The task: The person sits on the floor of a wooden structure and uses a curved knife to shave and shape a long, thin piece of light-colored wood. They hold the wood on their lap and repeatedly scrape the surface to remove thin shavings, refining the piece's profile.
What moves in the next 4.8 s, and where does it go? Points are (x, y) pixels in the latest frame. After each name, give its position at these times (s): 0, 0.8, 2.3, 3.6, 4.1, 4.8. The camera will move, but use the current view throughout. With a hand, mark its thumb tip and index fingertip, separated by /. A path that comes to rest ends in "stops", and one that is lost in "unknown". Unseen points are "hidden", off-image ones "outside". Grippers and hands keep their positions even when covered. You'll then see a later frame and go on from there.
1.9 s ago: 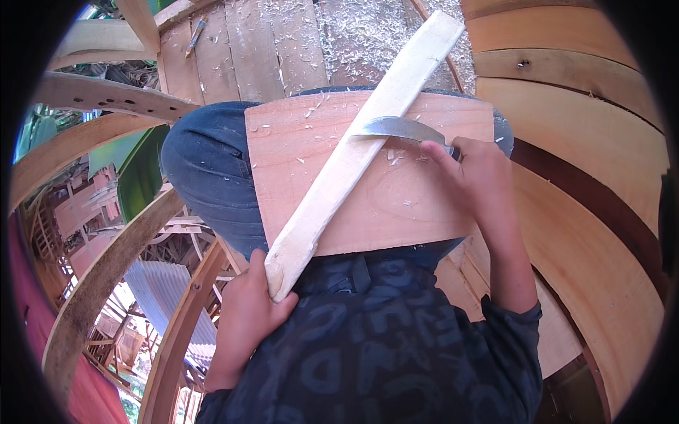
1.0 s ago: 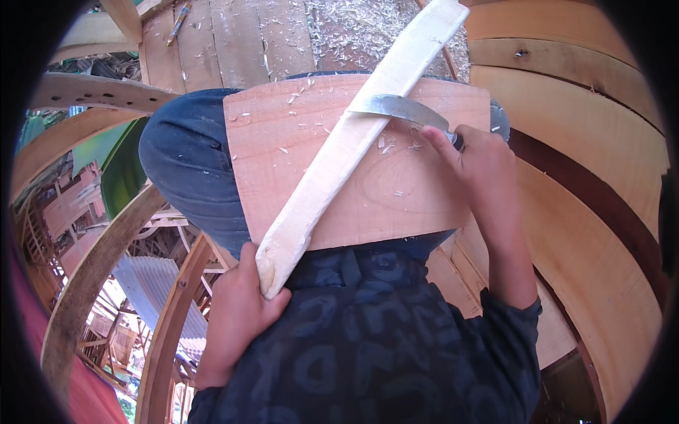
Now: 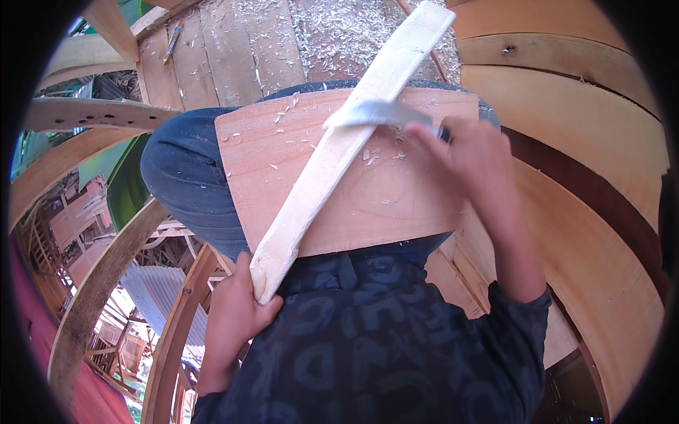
curved knife with wooden handle: (395, 114) (398, 114) (420, 65) (488, 117) (446, 148) (438, 149)
long pale piece of wood: (344, 144) (342, 148) (336, 146) (325, 130) (393, 148) (356, 142)
left hand: (277, 295)/(252, 265) (271, 298)/(249, 271) (262, 302)/(247, 265) (252, 278)/(222, 254) (283, 264)/(310, 268) (303, 207)/(304, 196)
right hand: (414, 127)/(456, 146) (408, 128)/(456, 139) (447, 74)/(473, 114) (484, 139)/(492, 153) (428, 193)/(452, 168) (435, 211)/(450, 196)

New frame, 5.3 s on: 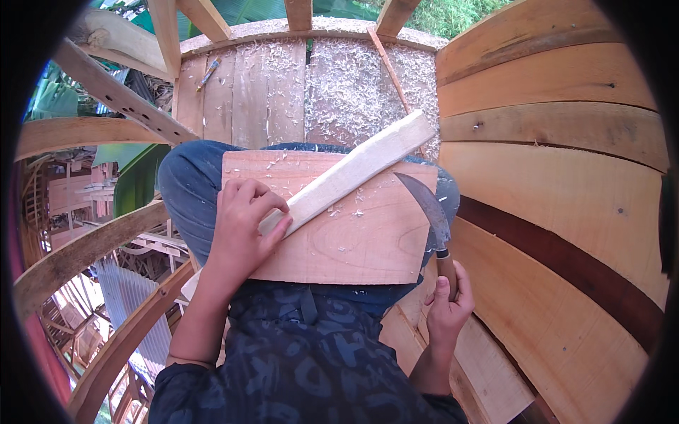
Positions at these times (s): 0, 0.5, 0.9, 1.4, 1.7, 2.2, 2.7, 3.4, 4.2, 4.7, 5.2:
curved knife with wooden handle: (437, 225) (433, 207) (442, 197) (450, 196) (494, 205) (439, 193) (403, 192) (350, 191) (350, 194) (365, 179) (365, 184)
long pale piece of wood: (324, 192) (316, 199) (312, 200) (315, 202) (321, 199) (321, 198) (323, 195) (324, 201) (323, 211) stops
left hand: (283, 220)/(280, 211) (285, 221)/(282, 213) (280, 223)/(273, 210) (219, 273)/(191, 252) (228, 271)/(201, 261) (229, 268)/(200, 260) (228, 265)/(199, 259) (235, 292)/(219, 277) (246, 300)/(236, 291) (247, 309)/(237, 296) (260, 301)/(246, 294)
right hand: (439, 276)/(448, 261) (442, 256)/(456, 230) (456, 253)/(455, 232) (457, 252)/(477, 234) (476, 276)/(500, 261) (452, 247)/(465, 228) (435, 239)/(427, 221) (365, 230)/(376, 218) (364, 223)/(387, 233) (373, 208)/(400, 223) (378, 204)/(412, 220)

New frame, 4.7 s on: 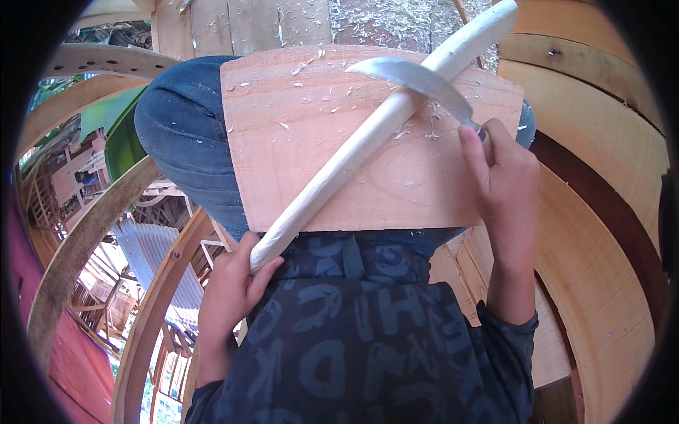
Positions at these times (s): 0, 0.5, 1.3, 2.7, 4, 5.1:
curved knife with wooden handle: (437, 91) (435, 98) (477, 44) (484, 48) (404, 109) (534, 111)
long pale piece of wood: (377, 129) (377, 129) (390, 98) (390, 89) (396, 87) (320, 42)
left hand: (279, 265)/(264, 248) (295, 255)/(275, 247) (306, 240)/(288, 227) (298, 230)/(280, 215) (311, 225)/(297, 209) (237, 215)/(222, 186)
right hand: (451, 132)/(482, 155) (455, 126)/(492, 152) (484, 75)/(505, 109) (500, 75)/(513, 110) (423, 129)/(461, 141) (515, 114)/(513, 142)

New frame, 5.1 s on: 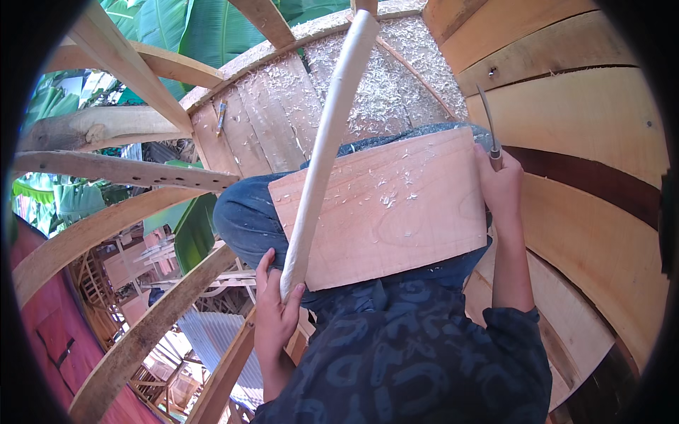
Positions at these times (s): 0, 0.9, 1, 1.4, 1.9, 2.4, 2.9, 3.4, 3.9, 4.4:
curved knife with wooden handle: (491, 132) (501, 130) (501, 133) (502, 137) (421, 161) (407, 156) (405, 168) (404, 167) (390, 146) (467, 71)
long pale piece of wood: (324, 154) (242, 175) (239, 183) (253, 185) (369, 160) (366, 171) (374, 168) (376, 165) (376, 165) (384, 181)
left hand: (298, 283)/(285, 265) (288, 274)/(279, 262) (286, 273)/(278, 261) (288, 275)/(279, 262) (344, 286)/(332, 272) (351, 284)/(346, 255) (355, 283)/(353, 258) (354, 284)/(352, 259) (351, 281)/(351, 259) (317, 296)/(317, 264)
right hand: (477, 145)/(487, 167) (470, 163)/(475, 176) (472, 163)/(478, 178) (476, 160)/(476, 176) (434, 185)/(453, 190) (440, 154)/(451, 154) (429, 166)/(441, 168) (439, 164)/(443, 162) (429, 142)/(440, 142) (455, 93)/(463, 98)

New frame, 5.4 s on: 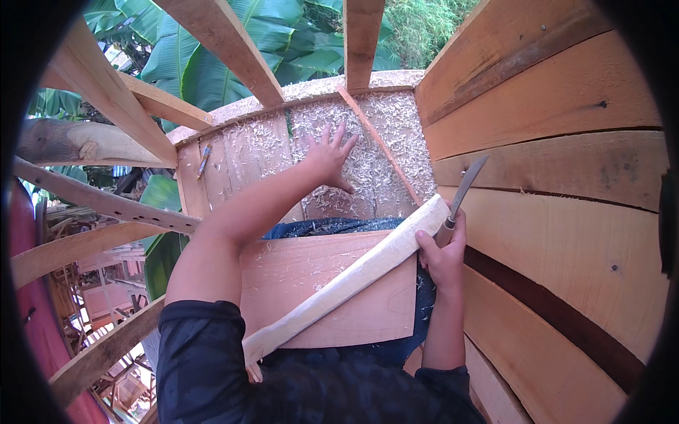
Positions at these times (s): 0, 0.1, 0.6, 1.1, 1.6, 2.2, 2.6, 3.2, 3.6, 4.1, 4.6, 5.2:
curved knife with wooden handle: (460, 196) (462, 198) (464, 199) (466, 200) (465, 203) (467, 193) (460, 162) (348, 275) (355, 267) (377, 262) (381, 255) (364, 270)
long pale piece of wood: (350, 283) (355, 281) (352, 282) (355, 281) (351, 284) (339, 287) (325, 279) (326, 257) (323, 259) (329, 263) (331, 265) (336, 270)
left hand: (348, 195)/(355, 137) (353, 192)/(361, 137) (347, 150)/(354, 123) (350, 155)/(341, 110) (361, 197)/(363, 155) (293, 302)/(290, 260) (261, 356)/(233, 330) (262, 346)/(246, 342) (259, 348)/(252, 339) (257, 351)/(252, 349) (261, 351)/(259, 350) (259, 353)/(255, 355)
right hand: (416, 232)/(439, 204) (417, 234)/(439, 206) (418, 234)/(440, 205) (419, 235)/(443, 205) (420, 234)/(444, 204) (424, 224)/(445, 199) (408, 201)/(435, 171) (361, 294)/(384, 296) (368, 283)/(395, 289) (393, 275)/(417, 285) (388, 269)/(417, 279) (382, 279)/(411, 287)

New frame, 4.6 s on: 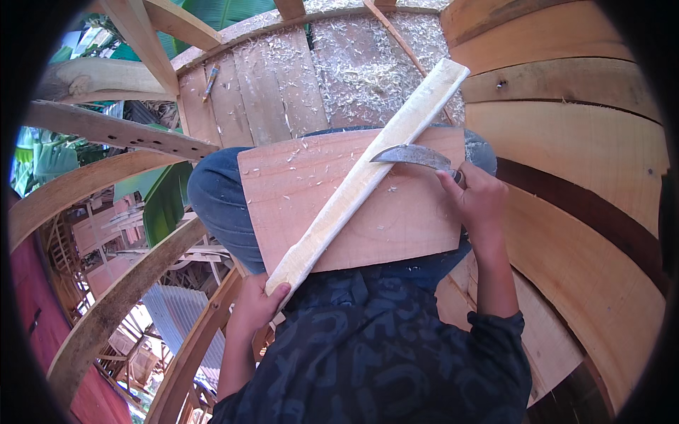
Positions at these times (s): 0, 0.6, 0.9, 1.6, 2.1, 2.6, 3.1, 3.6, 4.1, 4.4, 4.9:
curved knife with wooden handle: (426, 158) (409, 174) (488, 135) (471, 133) (419, 172) (431, 158) (398, 190) (414, 180) (427, 170) (414, 172) (405, 191)
long pale piece of wood: (364, 177) (368, 184) (368, 185) (369, 185) (368, 192) (369, 191) (370, 189) (372, 189) (374, 191) (372, 189) (378, 191)
left hand: (287, 284)/(282, 286) (284, 288)/(277, 292) (285, 288)/(278, 293) (289, 288)/(285, 294) (290, 292)/(289, 302) (294, 293)/(291, 300) (298, 296)/(293, 298) (308, 299)/(292, 299) (313, 299)/(294, 301) stops
right hand: (436, 173)/(464, 186) (432, 182)/(459, 194) (481, 159)/(497, 184) (467, 157)/(486, 180) (432, 183)/(463, 193) (435, 179)/(462, 195) (424, 188)/(456, 201) (426, 194)/(460, 201) (436, 187)/(468, 199) (421, 199)/(454, 208) (422, 203)/(458, 212)

